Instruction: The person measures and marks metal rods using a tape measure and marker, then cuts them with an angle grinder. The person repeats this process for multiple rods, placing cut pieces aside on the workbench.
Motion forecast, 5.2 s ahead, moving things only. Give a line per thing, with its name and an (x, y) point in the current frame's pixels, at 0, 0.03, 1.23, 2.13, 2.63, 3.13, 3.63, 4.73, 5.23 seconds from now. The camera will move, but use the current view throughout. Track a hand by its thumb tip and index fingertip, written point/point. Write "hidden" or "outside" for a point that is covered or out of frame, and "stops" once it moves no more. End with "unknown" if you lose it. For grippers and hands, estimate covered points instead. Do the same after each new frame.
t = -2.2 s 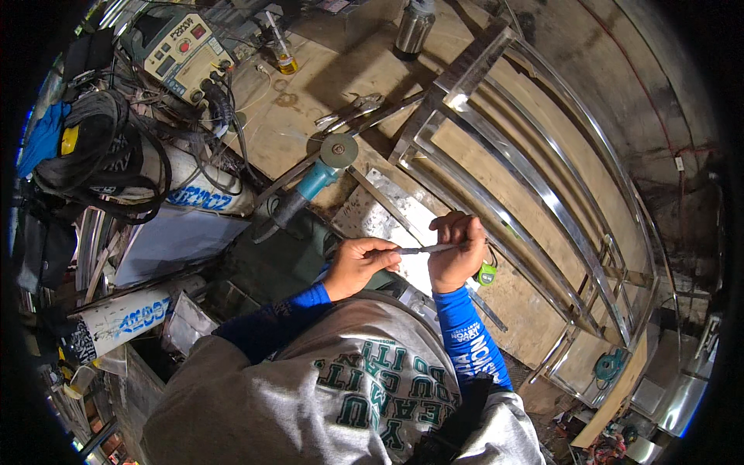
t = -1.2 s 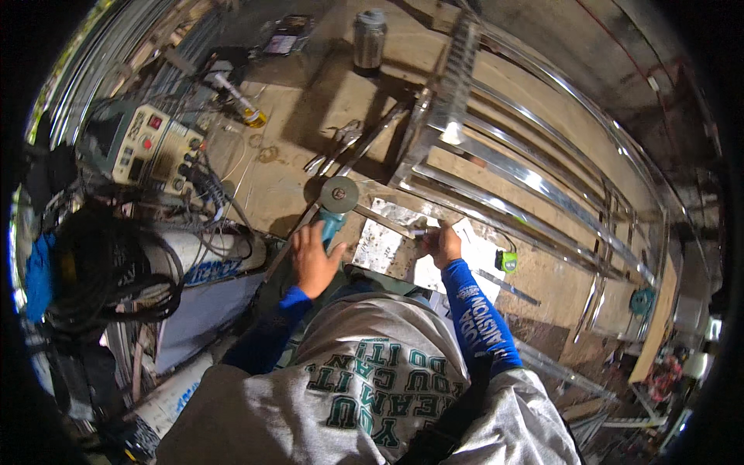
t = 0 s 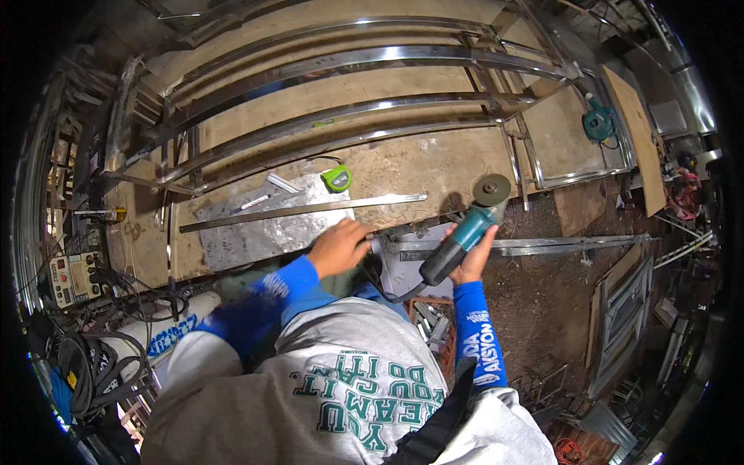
teal angle grinder: (467, 234) (474, 236) (451, 242) (450, 242) (450, 241) (450, 241) (452, 238) (450, 230) (448, 228)
left hand: (368, 251)/(373, 230) (372, 241)/(377, 221) (392, 206)/(400, 192) stops
right hand: (489, 225)/(453, 219) (500, 230)/(466, 224) (463, 225)/(451, 240) (460, 224)/(449, 238) (461, 224)/(450, 238) (461, 223)/(450, 238) (464, 225)/(453, 230) (464, 216)/(451, 229) (464, 213)/(452, 226)

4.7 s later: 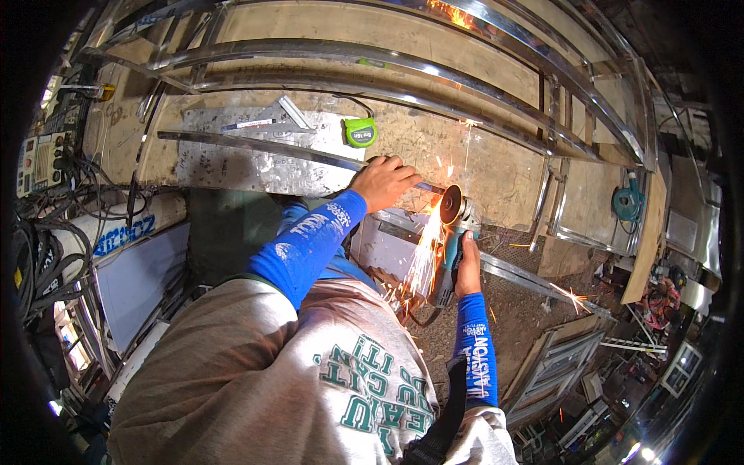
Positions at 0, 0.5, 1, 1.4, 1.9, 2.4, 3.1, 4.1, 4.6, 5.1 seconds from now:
teal angle grinder: (453, 244) (453, 241) (448, 255) (443, 257) (443, 256) (444, 256) (449, 250) (450, 248) (451, 253) (444, 256)
right hand: (470, 232)/(450, 237) (471, 229)/(452, 234) (467, 243)/(448, 249) (462, 244)/(443, 252) (461, 244)/(443, 252) (461, 242)/(443, 250) (464, 241)/(446, 246) (471, 234)/(451, 241) (472, 238)/(453, 244) (462, 241)/(444, 250)

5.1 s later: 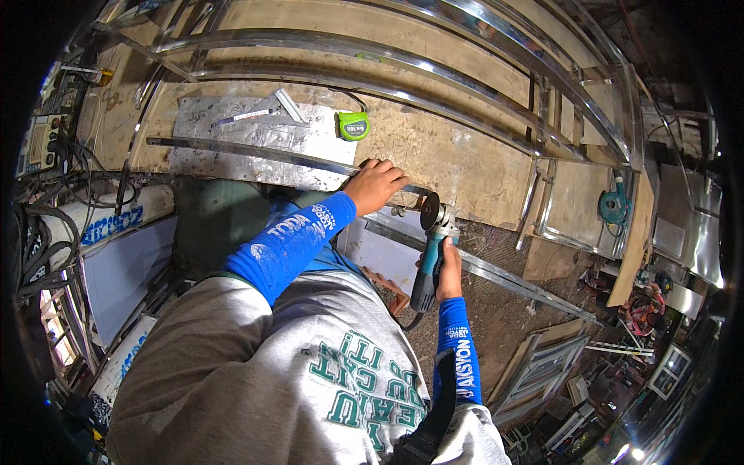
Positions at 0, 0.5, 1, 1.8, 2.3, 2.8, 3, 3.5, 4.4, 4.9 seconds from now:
teal angle grinder: (431, 252) (433, 252) (437, 247) (437, 248) (445, 243) (435, 249) stops
right hand: (450, 238)/(432, 246) (452, 235)/(433, 244) (458, 230)/(438, 236) (456, 231)/(438, 239) (466, 225)/(446, 231) (456, 231)/(438, 239) (455, 231)/(436, 239) (455, 230)/(436, 238) (456, 226)/(437, 233) (458, 226)/(439, 232)

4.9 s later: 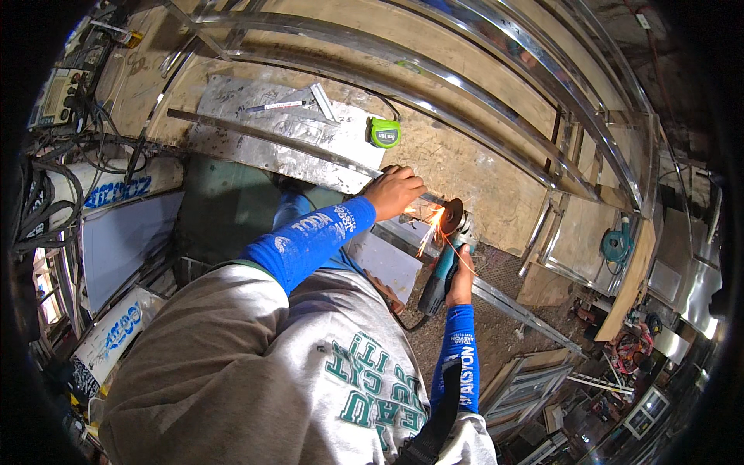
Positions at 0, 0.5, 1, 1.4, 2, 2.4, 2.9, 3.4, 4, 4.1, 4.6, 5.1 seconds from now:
teal angle grinder: (445, 259) (445, 260) (446, 255) (450, 254) (474, 277) (488, 270) (482, 278) (474, 273) (474, 272) (477, 271) (460, 270) (482, 280)
square steel rod: (308, 149) (309, 149) (314, 150) (315, 146) (341, 155) (337, 152) (341, 143) (336, 134) (369, 134) (370, 133) (348, 137) (316, 143)
left hand: (410, 200)/(424, 190) (410, 199)/(424, 189) (412, 196)/(423, 187) (413, 191)/(423, 182) (411, 185)/(422, 175) (405, 182)/(416, 173) (408, 172)/(416, 164) (406, 164)/(409, 159) (418, 155)/(414, 158) (419, 155)/(413, 160) (411, 173)/(411, 161) (369, 207)/(385, 195)
right hand: (468, 245)/(448, 248) (467, 245)/(447, 250) (462, 241)/(449, 241) (459, 241)/(448, 238) (439, 260)/(457, 252) (438, 254)/(471, 248) (431, 261)/(465, 256) (427, 259)/(459, 253) (425, 251)/(455, 249) (426, 247)/(455, 247) (426, 250)/(441, 249) (474, 261)/(470, 256)

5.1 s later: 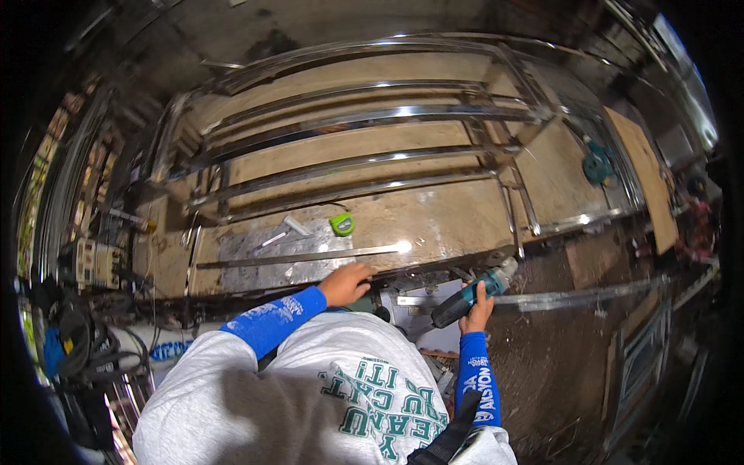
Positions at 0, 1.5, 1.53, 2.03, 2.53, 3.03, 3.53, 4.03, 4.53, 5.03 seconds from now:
teal angle grinder: (479, 291) (174, 322) (171, 315) (181, 258) (177, 263) (175, 261) (164, 259) stops
square steel rod: (302, 257) (290, 267) (288, 266) (301, 266) (304, 267) (318, 260) (323, 276) (378, 251) (339, 262) (376, 249)
left hand: (365, 286)/(373, 272) (182, 343)/(167, 332) (179, 334)/(164, 323) (191, 282)/(177, 274) (185, 280)/(172, 274) (183, 281)/(167, 275) (206, 278)/(208, 265) (222, 274)/(221, 256) (256, 310)/(253, 289) (303, 280)/(304, 264)
right hand: (481, 281)/(479, 280) (333, 266)/(326, 253) (332, 266)/(326, 253) (328, 266)/(339, 255) (320, 257)/(326, 261) (337, 253)/(359, 259) (332, 265)/(358, 274) (414, 228)/(443, 235) (326, 262)/(337, 267) (373, 243)/(373, 247)

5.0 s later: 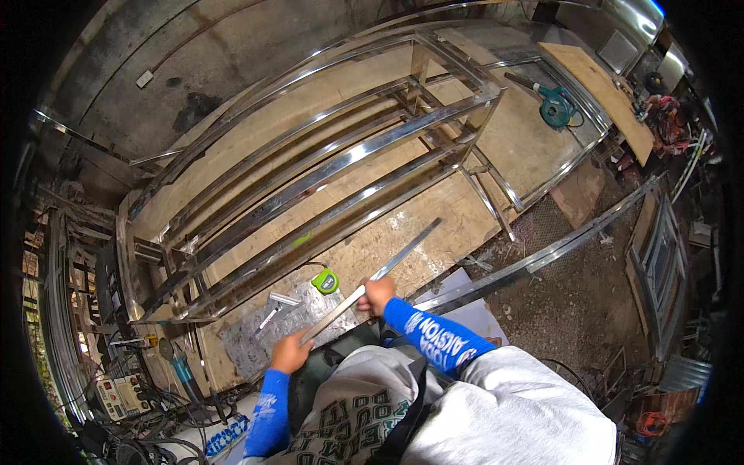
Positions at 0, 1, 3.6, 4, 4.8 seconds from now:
square steel rod: (367, 286) (323, 318) (332, 309) (332, 309) (340, 313)
left hand: (313, 342)/(308, 327) (330, 363)/(322, 352) unknown
right hand: (362, 281)/(363, 284) (338, 316)/(317, 309) (384, 435)/(387, 428) (366, 368)/(367, 370) (291, 321)/(277, 311)

